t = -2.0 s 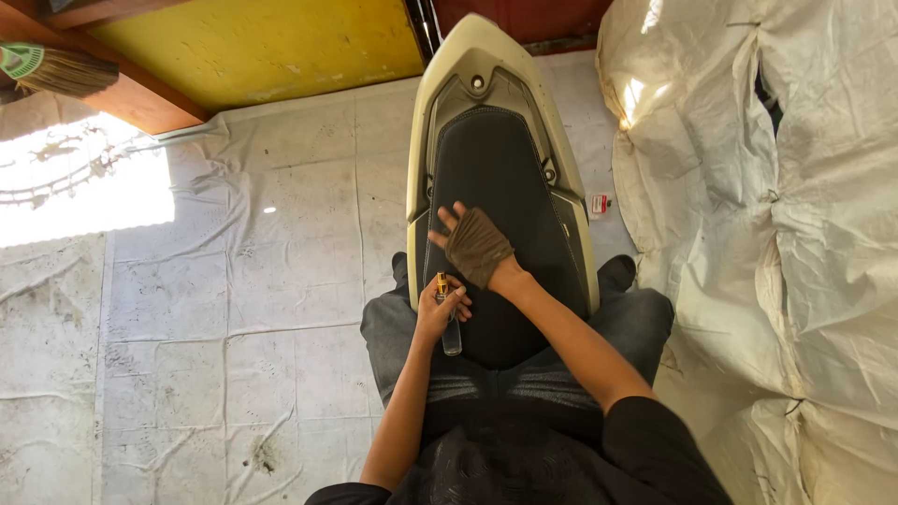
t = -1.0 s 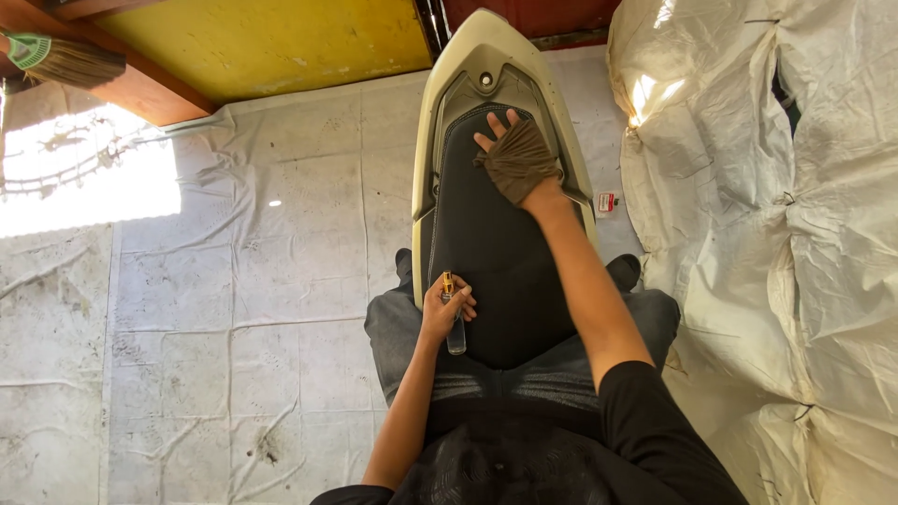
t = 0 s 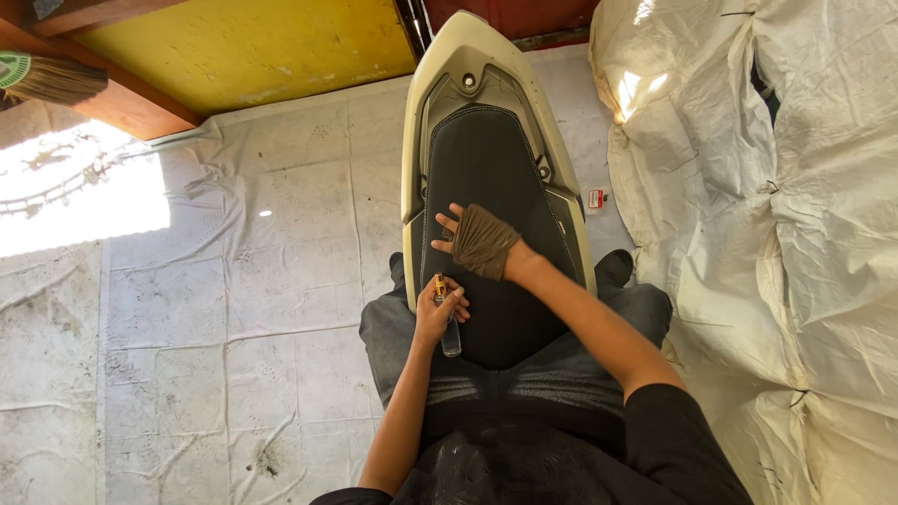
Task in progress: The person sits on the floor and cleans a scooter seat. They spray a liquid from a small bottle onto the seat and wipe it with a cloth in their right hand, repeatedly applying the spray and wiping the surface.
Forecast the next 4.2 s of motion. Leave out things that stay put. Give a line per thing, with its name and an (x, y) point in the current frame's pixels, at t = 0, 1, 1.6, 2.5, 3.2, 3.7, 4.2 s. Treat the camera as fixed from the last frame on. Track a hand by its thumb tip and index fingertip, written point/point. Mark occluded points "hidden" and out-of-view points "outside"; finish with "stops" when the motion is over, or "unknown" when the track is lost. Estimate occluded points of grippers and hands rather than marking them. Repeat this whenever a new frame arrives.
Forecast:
small clear spray bottle with gold nozzle: (446, 316) (446, 314) (451, 316) hidden (426, 331) (455, 321) (454, 323)
brown wiping cloth: (483, 241) (466, 178) (471, 166) (466, 236) (463, 248) (457, 217) (460, 162)
left hand: (459, 289)/(455, 286) (459, 288)/(455, 285) (464, 292)/(461, 286) (367, 478)/(423, 425) (444, 340)/(458, 321) (469, 298)/(464, 297) (466, 300)/(461, 298)
right hand: (462, 256)/(437, 244) (436, 191)/(415, 168) (439, 166)/(425, 144) (436, 236)/(419, 218) (441, 265)/(415, 251) (426, 218)/(417, 205) (420, 148)/(432, 125)

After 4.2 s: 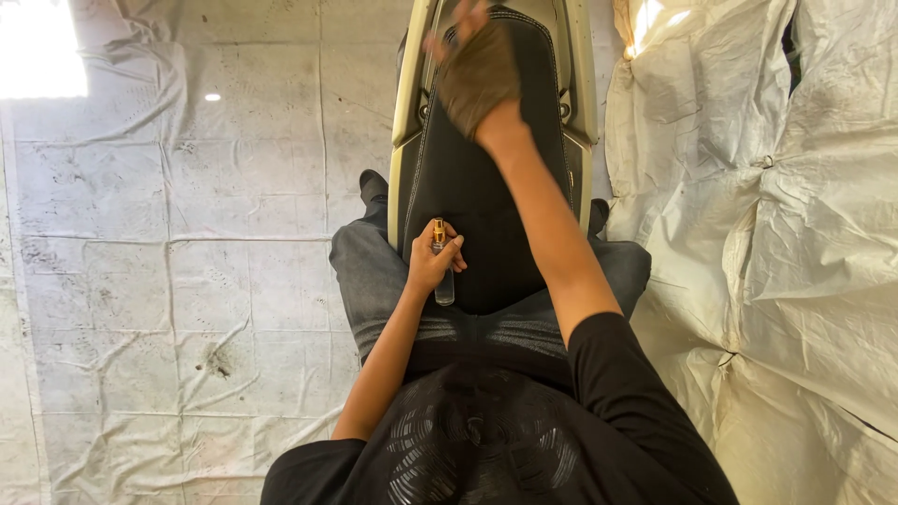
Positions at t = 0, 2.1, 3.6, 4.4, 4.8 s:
small clear spray bottle with gold nozzle: (442, 262) (439, 264) (457, 266) (487, 276) (486, 277)
brown wiping cloth: (476, 77) (450, 155) (544, 102) (508, 146) (543, 120)
left hand: (458, 239)/(453, 236) (455, 238)/(450, 234) (462, 234)/(466, 262) (500, 257)/(488, 285) (499, 262)/(485, 289)
right hand: (432, 51)/(447, 20) (423, 149)/(401, 125) (496, 96)/(493, 79) (470, 130)/(471, 110) (493, 101)/(493, 90)

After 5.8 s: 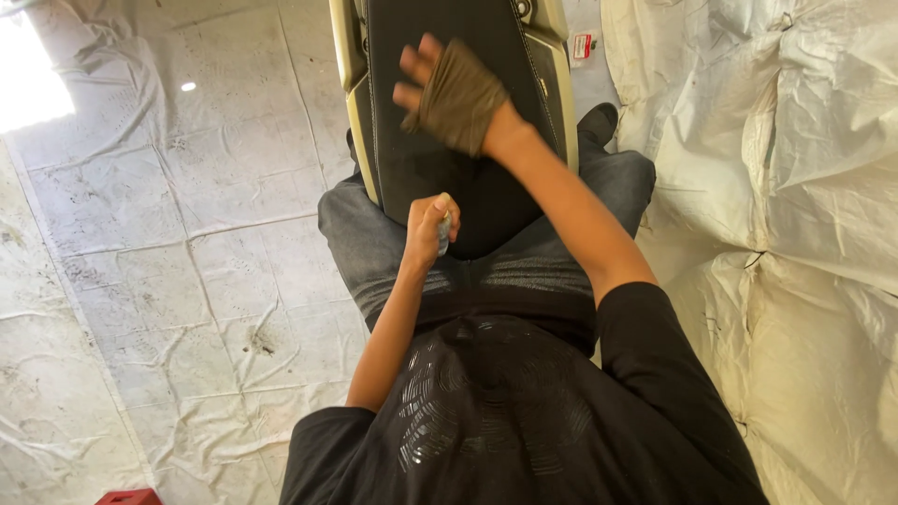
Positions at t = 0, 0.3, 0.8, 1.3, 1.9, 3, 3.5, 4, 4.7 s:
small clear spray bottle with gold nozzle: (443, 227) (446, 229) (430, 218) (434, 217) (440, 222) (428, 218) (439, 210) (434, 213) (429, 220)
brown wiping cloth: (459, 98) (475, 53) (486, 36) (442, 152) (430, 128) (428, 144) (448, 72) (464, 34) (432, 106)
left hand: (441, 201)/(454, 227) (453, 206)/(457, 233) (423, 189)/(442, 213) (432, 185)/(448, 210) (450, 199)/(450, 233) (426, 205)/(444, 222) (455, 200)/(455, 218) (449, 205)/(455, 220) (426, 213)/(447, 223)
right hand: (413, 115)/(407, 89) (417, 94)/(401, 65) (425, 57)/(423, 49) (411, 159)/(386, 148) (400, 144)/(380, 141) (392, 147)/(370, 140) (406, 68)/(390, 44) (417, 42)/(403, 17) (392, 112)/(376, 103)

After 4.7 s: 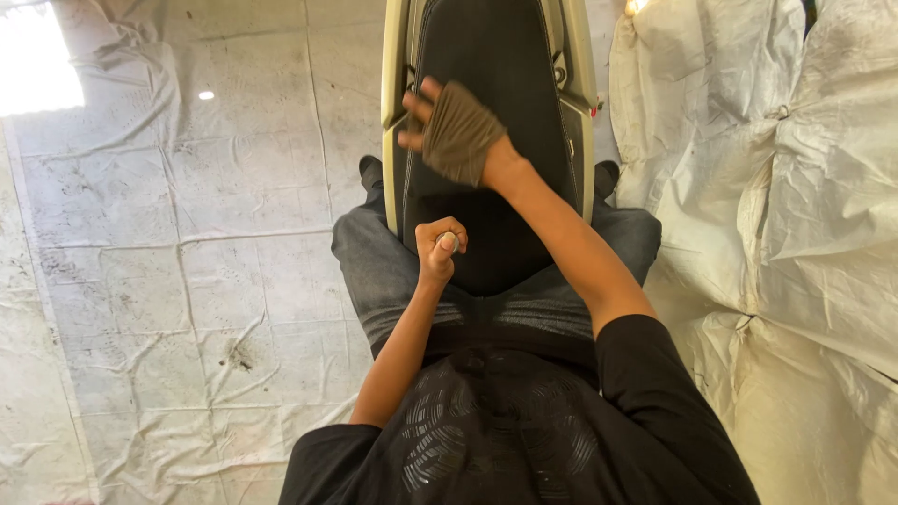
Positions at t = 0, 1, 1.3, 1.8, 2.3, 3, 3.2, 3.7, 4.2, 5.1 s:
brown wiping cloth: (459, 135) (474, 41) (438, 148) (474, 114) (512, 78) (535, 121) (516, 201) (525, 153) (530, 118) (487, 192)
left hand: (449, 237)/(464, 247) (445, 239)/(465, 243) (450, 232)/(464, 243) (433, 223)/(454, 236) (427, 221)/(449, 233) (430, 222)/(452, 233) (431, 226)/(452, 240) (442, 230)/(458, 243) (446, 227)/(459, 239) (456, 232)/(466, 247)
right hand: (420, 137)/(405, 127) (414, 62)/(418, 46) (402, 149)/(397, 142) (439, 106)/(421, 85) (468, 66)/(458, 45) (496, 116)/(482, 95) (487, 207)/(460, 186) (495, 149)/(473, 122) (491, 119)/(479, 94) (456, 205)/(434, 189)

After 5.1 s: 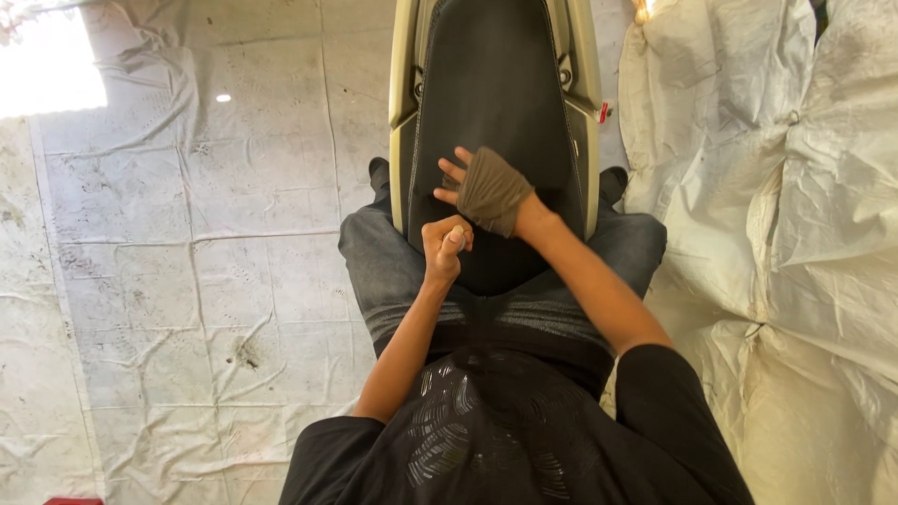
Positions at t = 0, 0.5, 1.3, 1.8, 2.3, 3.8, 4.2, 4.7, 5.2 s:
brown wiping cloth: (492, 191) (469, 168) (469, 128) (459, 170) (455, 134) (508, 85) (497, 124) (483, 173) (499, 181)
left hand: (461, 228)/(470, 244) (465, 232)/(474, 244) (465, 238)/(473, 245) (457, 232)/(473, 241) (458, 230)/(473, 241) (437, 222)/(461, 239) (440, 225)/(464, 240) stops
right hand: (461, 204)/(440, 188) (437, 167)/(423, 150) (432, 145)/(415, 130) (434, 182)/(411, 172) (421, 143)/(413, 135) (465, 99)/(451, 66) (460, 143)/(437, 131) (462, 188)/(432, 181) (466, 186)/(446, 176)

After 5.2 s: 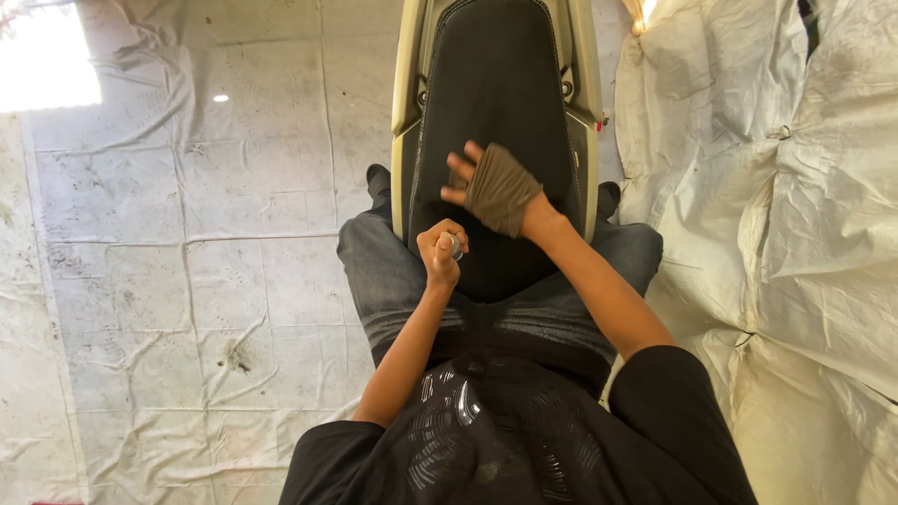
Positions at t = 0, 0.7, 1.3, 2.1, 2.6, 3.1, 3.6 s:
brown wiping cloth: (501, 189) (506, 199) (529, 198) (552, 140) (569, 155) (553, 210) (541, 211)
left hand: (448, 234)/(466, 243) (452, 238)/(465, 249) (441, 235)/(460, 247) (437, 245)/(457, 250) (443, 242)/(458, 251) (445, 240)/(459, 251) (458, 253)/(463, 257)
right hand: (467, 193)/(448, 182) (483, 209)/(451, 194) (505, 205)/(473, 191) (527, 147)/(501, 117) (523, 166)/(500, 149) (525, 217)/(496, 199) (513, 214)/(487, 195)

